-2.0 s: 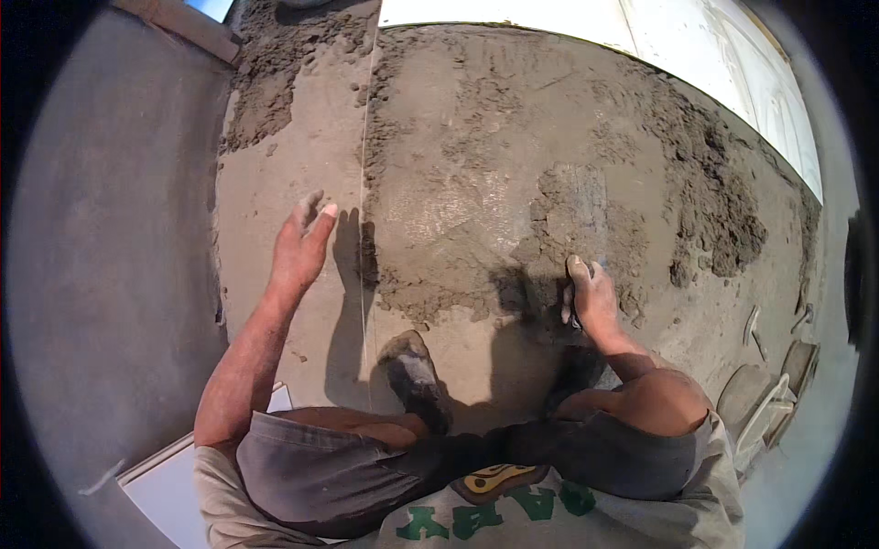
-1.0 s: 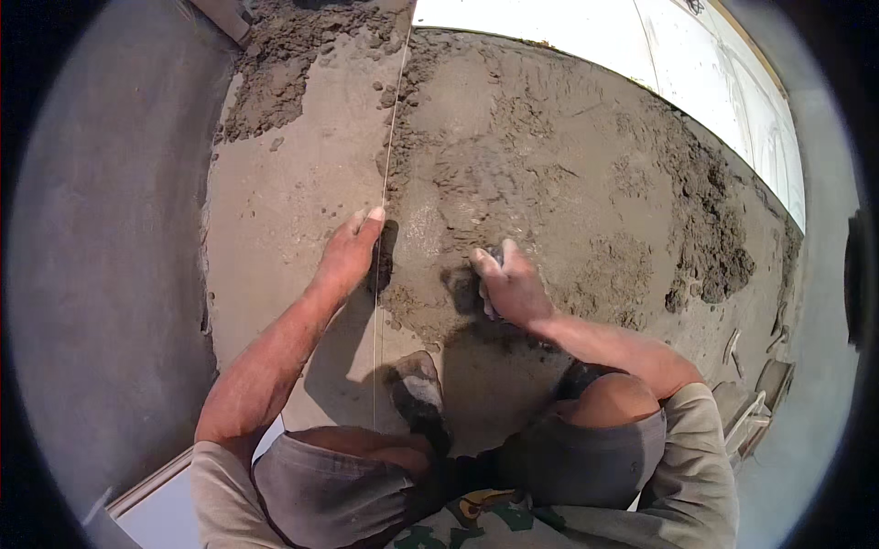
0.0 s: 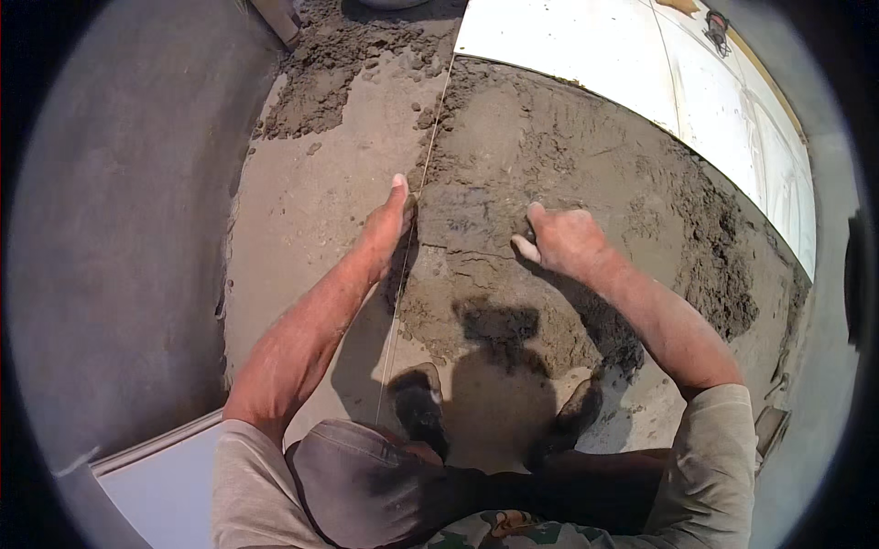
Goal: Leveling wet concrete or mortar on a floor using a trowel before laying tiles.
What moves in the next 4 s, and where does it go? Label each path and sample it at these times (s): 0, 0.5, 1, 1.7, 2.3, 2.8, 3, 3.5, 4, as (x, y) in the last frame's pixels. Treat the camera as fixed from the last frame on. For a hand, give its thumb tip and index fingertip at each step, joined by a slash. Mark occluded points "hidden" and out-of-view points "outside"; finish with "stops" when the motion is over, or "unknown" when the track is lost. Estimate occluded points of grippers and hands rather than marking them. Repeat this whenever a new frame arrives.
rectangular hand trowel: (511, 226) (522, 187) (504, 319) (535, 171) (514, 226) (525, 152) (528, 136) (564, 149) (496, 158)
left hand: (399, 180)/(398, 202) (401, 186)/(405, 204) (391, 194)/(406, 215) (372, 189)/(372, 202) (381, 184)/(382, 199) (358, 187)/(368, 200) (366, 187)/(372, 200) (379, 194)/(378, 201) (379, 197)/(381, 209)
right hand: (521, 239)/(545, 221) (535, 172)/(554, 185) (522, 330)/(531, 318) (549, 185)/(578, 183) (521, 238)/(545, 222) (532, 167)/(560, 158) (534, 150)/(560, 142) (566, 139)/(591, 145) (492, 140)/(503, 159)

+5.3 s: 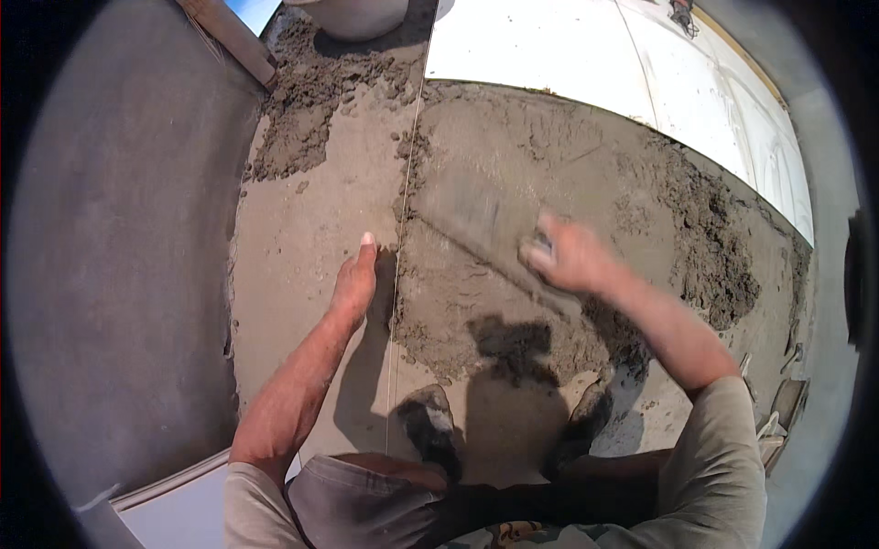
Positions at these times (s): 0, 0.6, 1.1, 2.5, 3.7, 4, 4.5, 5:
rectangular hand trowel: (505, 242) (497, 311) (485, 217) (620, 192) (475, 161) (491, 162) (537, 173) (593, 182)
left hand: (368, 238)/(374, 250) (377, 224)/(394, 243) (375, 221)/(381, 237) (359, 220)/(364, 230) (356, 242)/(352, 242) (361, 245)/(357, 247) (398, 243)/(386, 244) (399, 246)/(387, 248)
right hand: (528, 254)/(547, 240) (507, 321)/(524, 315) (495, 218)/(513, 206) (621, 185)/(635, 194) (468, 143)/(486, 152) (487, 143)/(505, 154) (541, 154)/(554, 163) (593, 167)/(604, 178)

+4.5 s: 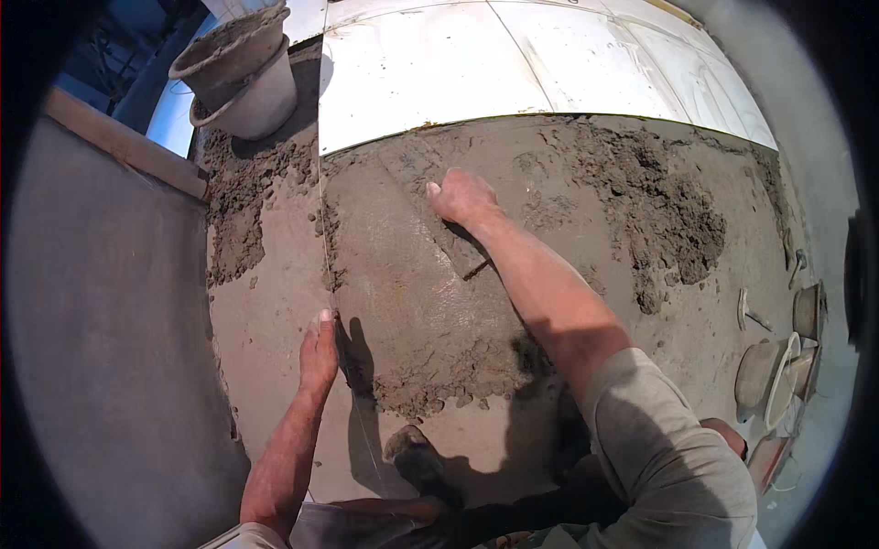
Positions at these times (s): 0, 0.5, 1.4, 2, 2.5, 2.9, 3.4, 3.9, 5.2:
rectangular hand trowel: (437, 206) (495, 193) (567, 193) (556, 187) (454, 210) (426, 287) (596, 242) (578, 368) (660, 263)
left hand: (327, 313)/(326, 314) (331, 314)/(330, 317) (335, 312)/(335, 319) (319, 325)/(312, 319) (311, 316)/(306, 311) (304, 307)/(301, 304) (329, 293)/(325, 291) (342, 291)/(333, 280) (320, 310)/(311, 302)
right hand: (432, 188)/(452, 190) (488, 179)/(507, 183) (564, 174)/(578, 186) (554, 171)/(571, 186) (440, 192)/(460, 202) (421, 295)/(433, 287) (611, 245)/(622, 236) (584, 387)/(594, 371) (670, 257)/(680, 260)

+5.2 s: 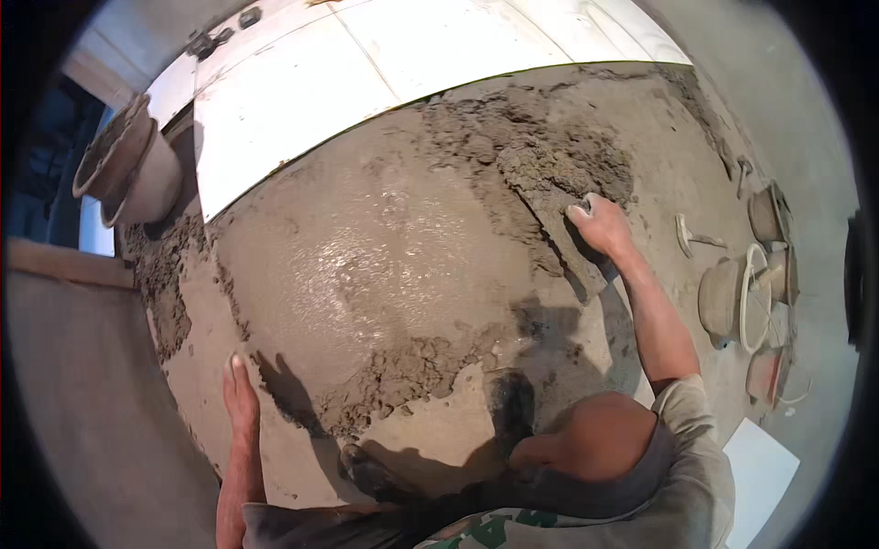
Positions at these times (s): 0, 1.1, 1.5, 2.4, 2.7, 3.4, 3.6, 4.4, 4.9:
rectangular hand trowel: (560, 220) (483, 319) (388, 372) (350, 344) (326, 282) (333, 354) (343, 372) (331, 354) (291, 289)
left hand: (237, 360)/(234, 353) (231, 364)/(229, 356) (234, 375)/(235, 371) (233, 361)/(232, 358) (229, 368)/(226, 362) (234, 366)/(255, 365) (233, 365)/(254, 364) (236, 353)/(247, 355) (229, 361)/(244, 360)
right hand: (568, 210)/(586, 210) (505, 324)/(517, 318) (406, 385)/(423, 365) (360, 349)/(370, 327) (347, 292)/(360, 272) (329, 348)/(353, 335) (347, 371)/(365, 356) (341, 357)/(348, 335) (306, 294)/(314, 270)

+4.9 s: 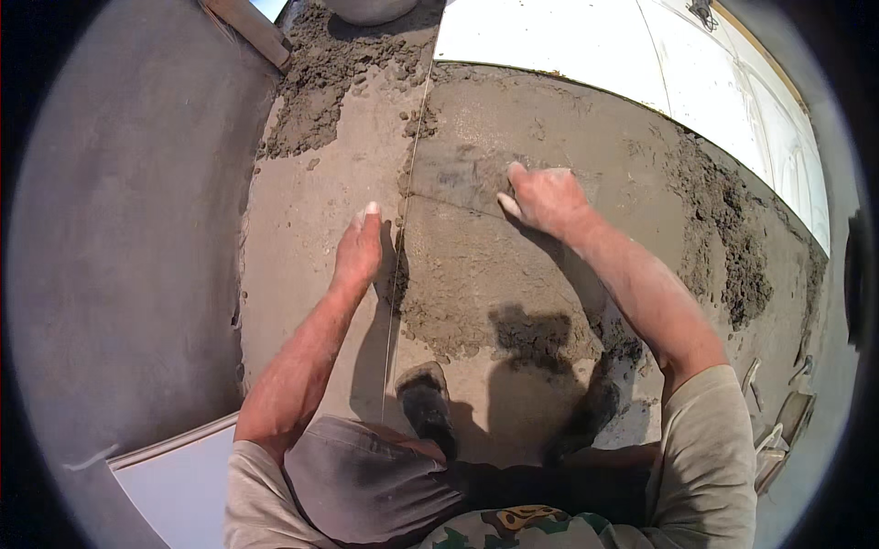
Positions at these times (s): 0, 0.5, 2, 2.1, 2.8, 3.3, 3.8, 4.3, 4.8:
rectangular hand trowel: (494, 184) (547, 178) (515, 107) (528, 111) (489, 155) (458, 141) (489, 143) (475, 147) (597, 167)
left hand: (372, 206)/(375, 213) (369, 212)/(370, 216) (374, 215)/(377, 218) (372, 218)/(374, 218) (364, 220)/(370, 225) (369, 221)/(376, 227) (376, 218)/(377, 219) (374, 226)/(375, 226) (386, 217)/(382, 221)
right hand: (508, 199)/(530, 185) (549, 166)/(571, 174) (513, 118)/(535, 115) (525, 120)/(549, 121) (486, 134)/(488, 159) (446, 127)/(462, 139) (490, 133)/(510, 138) (468, 128)/(495, 134) (595, 153)/(612, 164)

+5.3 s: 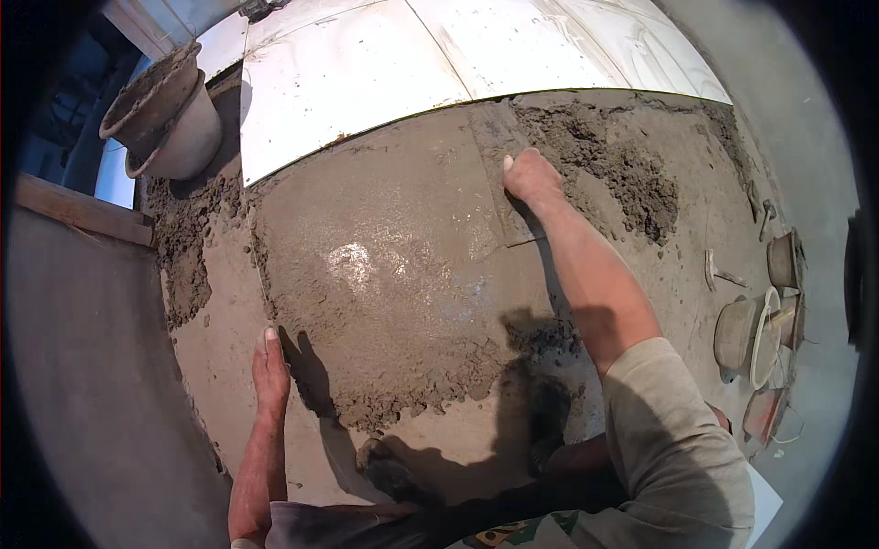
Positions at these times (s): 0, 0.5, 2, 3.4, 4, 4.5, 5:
rectangular hand trowel: (510, 172) (657, 208) (599, 334) (536, 326) (497, 334) (559, 278) (404, 309)
left hand: (268, 333)/(271, 329) (260, 333)/(260, 327) (253, 343)/(249, 335) (277, 333)/(273, 326) (270, 348)/(266, 340) (244, 360)/(243, 353) (251, 353)/(252, 348)
right hand: (507, 160)/(529, 164) (665, 214)/(671, 210) (614, 327)/(612, 335) (552, 337)/(564, 325) (506, 346)/(522, 324) (564, 275)/(585, 271) (410, 310)/(435, 306)

